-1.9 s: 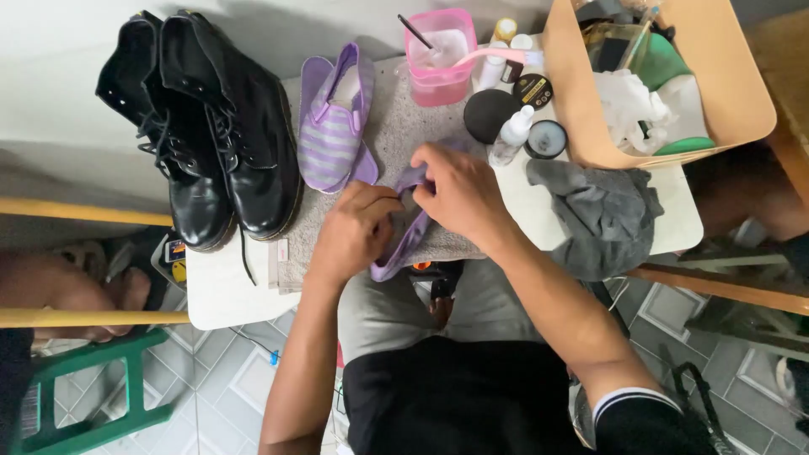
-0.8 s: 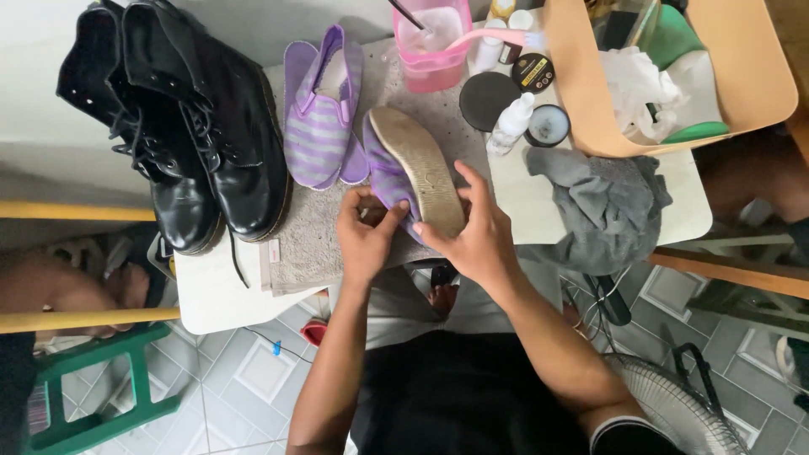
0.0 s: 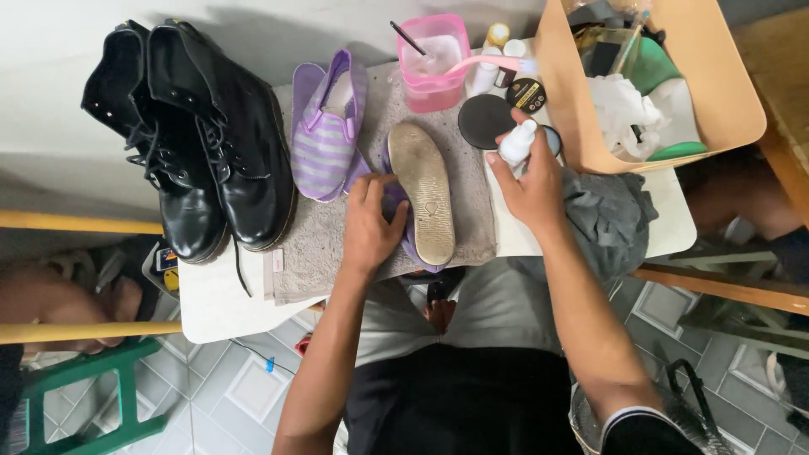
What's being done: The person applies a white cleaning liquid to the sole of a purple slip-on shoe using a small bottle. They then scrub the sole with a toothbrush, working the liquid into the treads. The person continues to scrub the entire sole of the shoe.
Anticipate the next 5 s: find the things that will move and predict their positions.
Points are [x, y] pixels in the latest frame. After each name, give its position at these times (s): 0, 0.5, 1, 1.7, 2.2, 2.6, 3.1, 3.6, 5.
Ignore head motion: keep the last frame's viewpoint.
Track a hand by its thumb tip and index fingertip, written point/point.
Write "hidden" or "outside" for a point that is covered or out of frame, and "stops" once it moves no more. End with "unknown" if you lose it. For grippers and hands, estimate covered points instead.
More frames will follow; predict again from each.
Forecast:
small white spray bottle: [517, 143] [478, 231] [497, 252] [464, 257] [457, 231] [454, 212] [446, 191] [449, 180] [438, 151]
left hand: [404, 205]/[394, 177] [421, 223]/[409, 187] [445, 273]/[409, 190] [444, 279]/[411, 193] [442, 278]/[409, 194] [441, 275]/[410, 202] [441, 276]/[416, 213] stops
right hand: [490, 155]/[516, 113] [486, 248]/[452, 207] [490, 262]/[467, 210] [477, 268]/[437, 232] [475, 243]/[433, 211] [472, 226]/[431, 195] [466, 203]/[424, 176] [466, 190]/[422, 161] [454, 167]/[415, 134]

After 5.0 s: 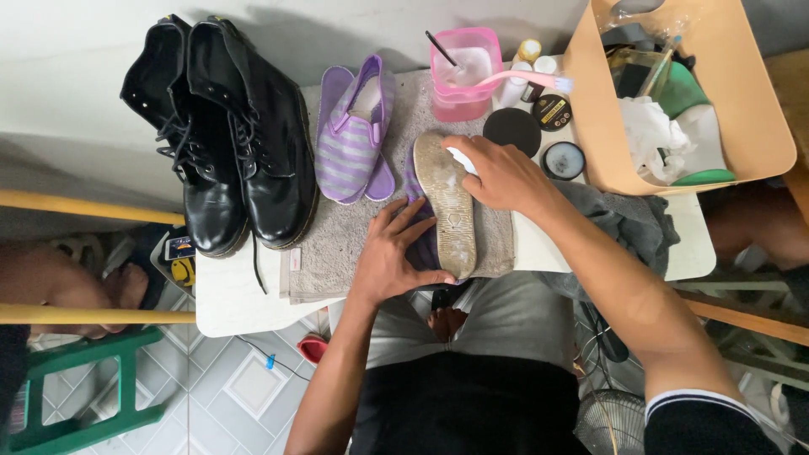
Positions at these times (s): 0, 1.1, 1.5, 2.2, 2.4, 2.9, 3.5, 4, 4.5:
small white spray bottle: [464, 161] [497, 241] [552, 148] [556, 155] stops
clear-handled toothbrush: hidden hidden hidden hidden hidden [486, 113] [506, 200] [490, 250] [493, 263]
left hand: [456, 284]/[435, 220] [446, 264]/[426, 220] [422, 305]/[394, 250] [415, 293]/[392, 261] [413, 294]/[395, 261] [415, 293]/[395, 261] [392, 298]/[398, 269] [449, 276]/[425, 197] [451, 280]/[429, 198]
right hand: [479, 177]/[442, 143] [503, 253]/[474, 216] [534, 161]/[557, 126] [436, 93]/[423, 76] [450, 95]/[440, 75] [491, 133]/[478, 115] [526, 243]/[517, 220] [521, 274]/[509, 263] [506, 275]/[502, 266]

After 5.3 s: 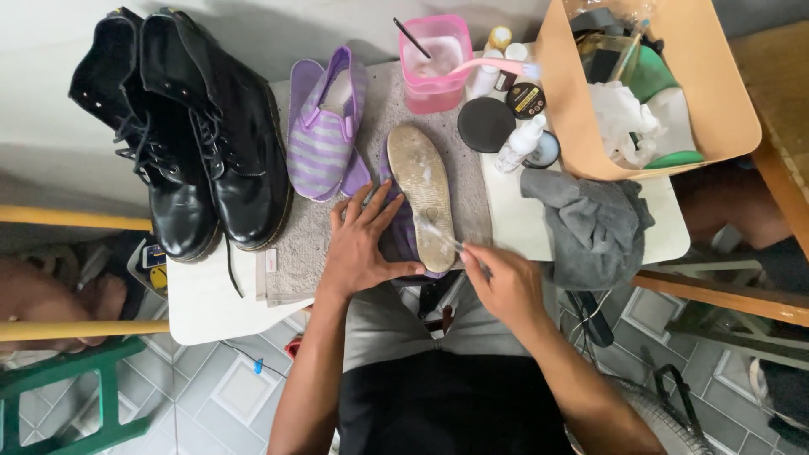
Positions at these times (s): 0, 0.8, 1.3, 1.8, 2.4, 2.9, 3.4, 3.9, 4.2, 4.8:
clear-handled toothbrush: [455, 244] [463, 272] [474, 288] [472, 255] [461, 265] [460, 253] [450, 243] [441, 236] [443, 226] [425, 180]
right hand: [466, 256]/[460, 249] [472, 282]/[469, 276] [492, 299]/[488, 294] [483, 265]/[480, 263] [471, 284]/[474, 282] [471, 275]/[475, 269] [462, 257]/[465, 253] [449, 247]/[454, 245] [451, 235]/[453, 233] [437, 195]/[441, 192]

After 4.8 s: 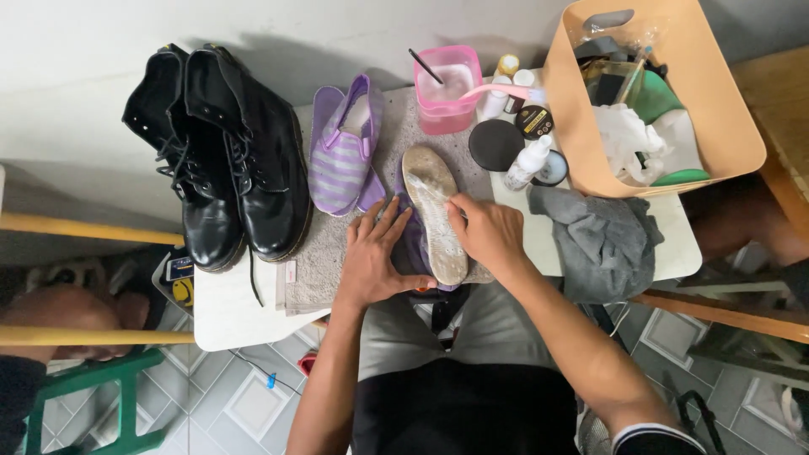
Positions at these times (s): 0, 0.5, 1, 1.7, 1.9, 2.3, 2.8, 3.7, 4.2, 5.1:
clear-handled toothbrush: [440, 193] [430, 191] [437, 191] [446, 206] [427, 168] [427, 172] [427, 165] [460, 220] [473, 230] [452, 170]
right hand: [451, 207]/[455, 205] [444, 204]/[449, 205] [445, 196]/[453, 198] [456, 215]/[461, 217] [440, 177]/[448, 183] [438, 185]/[447, 190] [437, 179]/[446, 183] [473, 233]/[482, 235] [488, 244]/[495, 244] [462, 182]/[469, 184]

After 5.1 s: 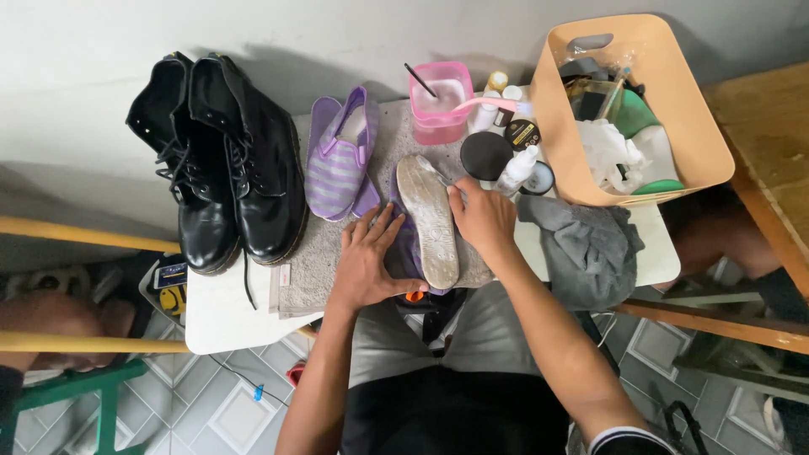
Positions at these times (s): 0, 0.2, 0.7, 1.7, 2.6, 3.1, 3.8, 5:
clear-handled toothbrush: [442, 181] [463, 221] [454, 203] [432, 179] [438, 219] [457, 239] [458, 248] [461, 231]
right hand: [452, 192]/[459, 195] [478, 238]/[482, 237] [464, 212]/[469, 213] [440, 185]/[446, 189] [443, 226]/[450, 226] [469, 247]/[475, 252] [471, 257]/[478, 260] [474, 245]/[479, 244]

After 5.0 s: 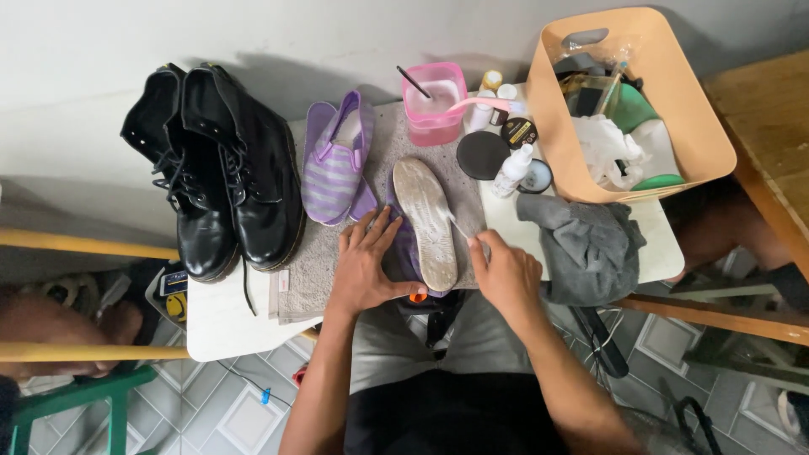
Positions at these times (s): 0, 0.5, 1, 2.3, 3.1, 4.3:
clear-handled toothbrush: [460, 230] [464, 252] [466, 270] [466, 301] [468, 292] [458, 263]
right hand: [473, 244]/[479, 243] [476, 268]/[484, 267] [479, 288]/[486, 287] [487, 321]/[486, 314] [479, 306]/[482, 301] [474, 261]/[477, 263]

